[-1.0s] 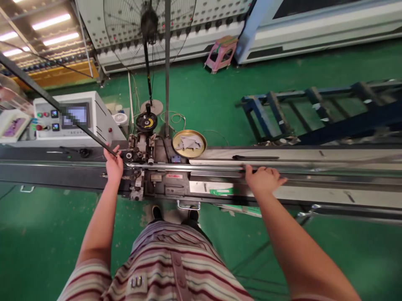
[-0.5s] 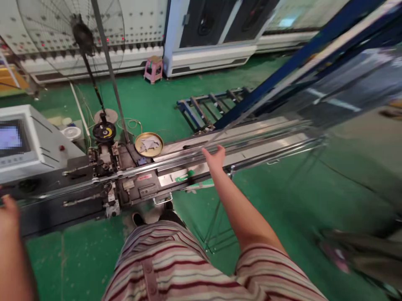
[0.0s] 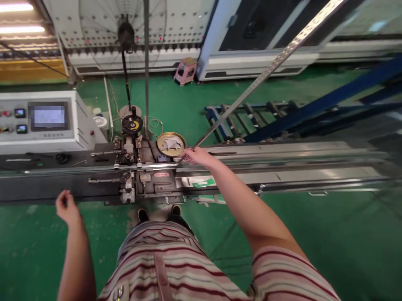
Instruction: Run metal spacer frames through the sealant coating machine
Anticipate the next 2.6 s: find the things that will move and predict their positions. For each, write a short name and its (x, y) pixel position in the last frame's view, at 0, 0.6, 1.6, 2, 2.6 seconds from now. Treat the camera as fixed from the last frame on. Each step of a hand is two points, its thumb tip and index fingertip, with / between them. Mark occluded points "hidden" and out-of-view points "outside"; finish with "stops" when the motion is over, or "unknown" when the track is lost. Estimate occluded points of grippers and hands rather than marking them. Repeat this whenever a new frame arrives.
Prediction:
metal spacer frame: (182, 161) (114, 160) (241, 159) (311, 151) (259, 160)
left hand: (70, 194)/(65, 191) (60, 225)/(59, 222) (190, 154)/(169, 145) (246, 149)/(233, 135) (206, 153)/(197, 139)
right hand: (182, 151)/(181, 157) (110, 163)/(109, 167) outside unknown

